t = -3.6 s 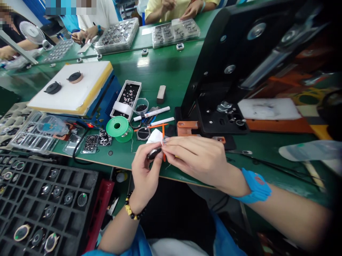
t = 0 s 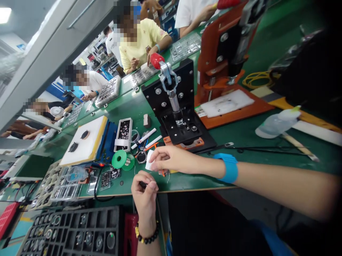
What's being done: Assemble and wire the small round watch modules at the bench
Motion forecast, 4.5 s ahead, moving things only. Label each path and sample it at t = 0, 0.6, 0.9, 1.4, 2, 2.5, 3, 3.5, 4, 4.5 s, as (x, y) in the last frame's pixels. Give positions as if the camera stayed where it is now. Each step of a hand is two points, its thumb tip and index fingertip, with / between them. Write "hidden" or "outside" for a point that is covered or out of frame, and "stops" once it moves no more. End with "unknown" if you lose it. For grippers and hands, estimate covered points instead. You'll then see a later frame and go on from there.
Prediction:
black round watch module: (143, 185) (144, 182) (145, 181) (149, 185) (146, 187) (149, 185) (149, 182) (150, 182) (157, 189) (143, 193)
short thin silver wire: (168, 177) (170, 176) (169, 178) (169, 178) (168, 178) hidden hidden hidden (171, 176) (154, 174)
left hand: (153, 180)/(150, 184) (149, 175)/(148, 173) (155, 174)/(151, 178) (162, 184)/(156, 188) (148, 177)/(150, 184) (143, 173)/(153, 176) (158, 176)/(157, 176) (161, 174)/(157, 179) (167, 182)/(163, 178) (153, 182)/(150, 180)
right hand: (149, 171)/(151, 165) (149, 172)/(151, 168) (151, 176)/(152, 169) (157, 188)/(155, 174) (155, 181)/(154, 170) (150, 165)/(153, 168) (151, 178)/(147, 178) (153, 181)/(162, 179) (153, 160)/(155, 167) (155, 161)/(149, 161)

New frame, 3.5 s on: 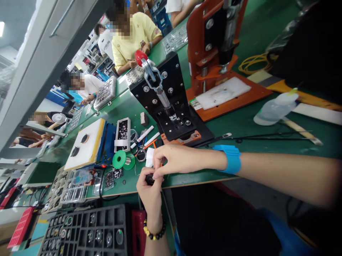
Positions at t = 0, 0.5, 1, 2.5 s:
black round watch module: (150, 179) (158, 186) (144, 190) (142, 182)
short thin silver wire: hidden (169, 172) (153, 171) hidden
left hand: (160, 171)/(157, 176) (167, 178)/(163, 174) (153, 179)/(151, 178) (148, 171)/(149, 172)
right hand: (151, 179)/(160, 175) (150, 158)/(153, 165) (153, 159)/(147, 159) (148, 168)/(150, 171)

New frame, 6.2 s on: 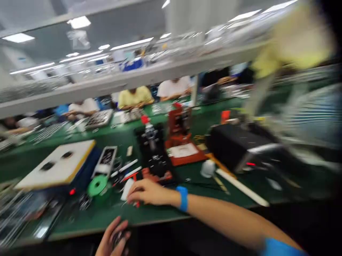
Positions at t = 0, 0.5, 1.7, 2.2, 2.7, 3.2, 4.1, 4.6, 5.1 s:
black round watch module: (118, 238) (122, 200) (124, 203) stops
left hand: (124, 220)/(120, 214) (128, 199)/(125, 194) (131, 200)/(128, 198) (131, 200)/(129, 196) stops
right hand: (123, 201)/(128, 203) (126, 193)/(129, 196) (132, 195)/(132, 196) (133, 195)/(132, 197) (133, 194)/(131, 194) (134, 194)/(132, 195) stops

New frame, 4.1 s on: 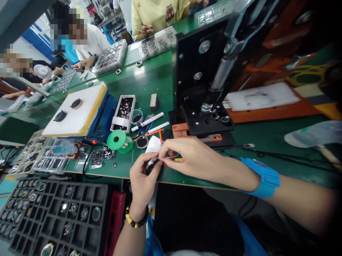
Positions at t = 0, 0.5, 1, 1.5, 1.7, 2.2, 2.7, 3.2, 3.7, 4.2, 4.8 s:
short thin silver wire: (170, 157) (172, 159) (171, 158) (171, 155) (171, 155) (170, 155) (171, 154) (170, 153) (168, 147) (163, 152) hidden
left hand: (160, 161)/(159, 156) (160, 161)/(157, 156) (159, 160)/(156, 156) (157, 161)/(156, 157) (158, 161)/(156, 158) (157, 162)/(156, 158) (158, 162)/(157, 159) (158, 162)/(156, 158) (158, 162)/(155, 156) (158, 161)/(153, 154) (159, 160)/(149, 154)
right hand: (164, 157)/(163, 159) (165, 157)/(162, 158) (163, 157)/(162, 158) (157, 159)/(164, 157) (157, 160)/(164, 156) (157, 162)/(164, 157) (157, 161)/(165, 158) (156, 162)/(164, 157) (157, 152)/(157, 154) (161, 152)/(156, 152) (161, 154)/(157, 154)

